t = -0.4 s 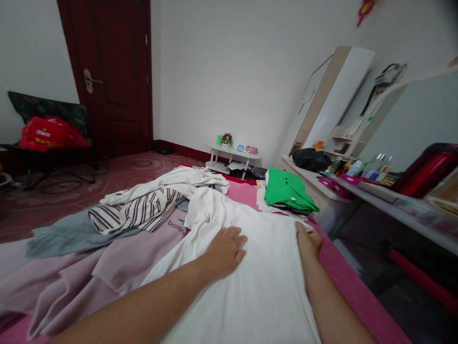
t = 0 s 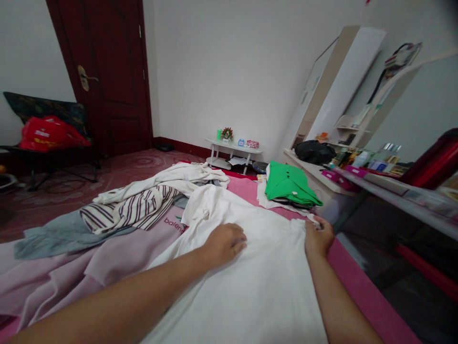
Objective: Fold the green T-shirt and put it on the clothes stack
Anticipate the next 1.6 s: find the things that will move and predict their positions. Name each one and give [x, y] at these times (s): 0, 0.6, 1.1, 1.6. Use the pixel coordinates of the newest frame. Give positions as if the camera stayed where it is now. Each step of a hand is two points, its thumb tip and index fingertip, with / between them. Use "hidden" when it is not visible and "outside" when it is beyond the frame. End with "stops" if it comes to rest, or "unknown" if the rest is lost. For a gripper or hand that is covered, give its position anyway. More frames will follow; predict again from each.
white T-shirt with green print: [247, 277] [236, 274] [254, 307] [254, 326]
left hand: [243, 241]/[247, 237] [223, 190]/[225, 186] outside outside
right hand: [307, 222]/[313, 218] [307, 221]/[309, 221] [326, 232]/[329, 233] [330, 266]/[328, 261]

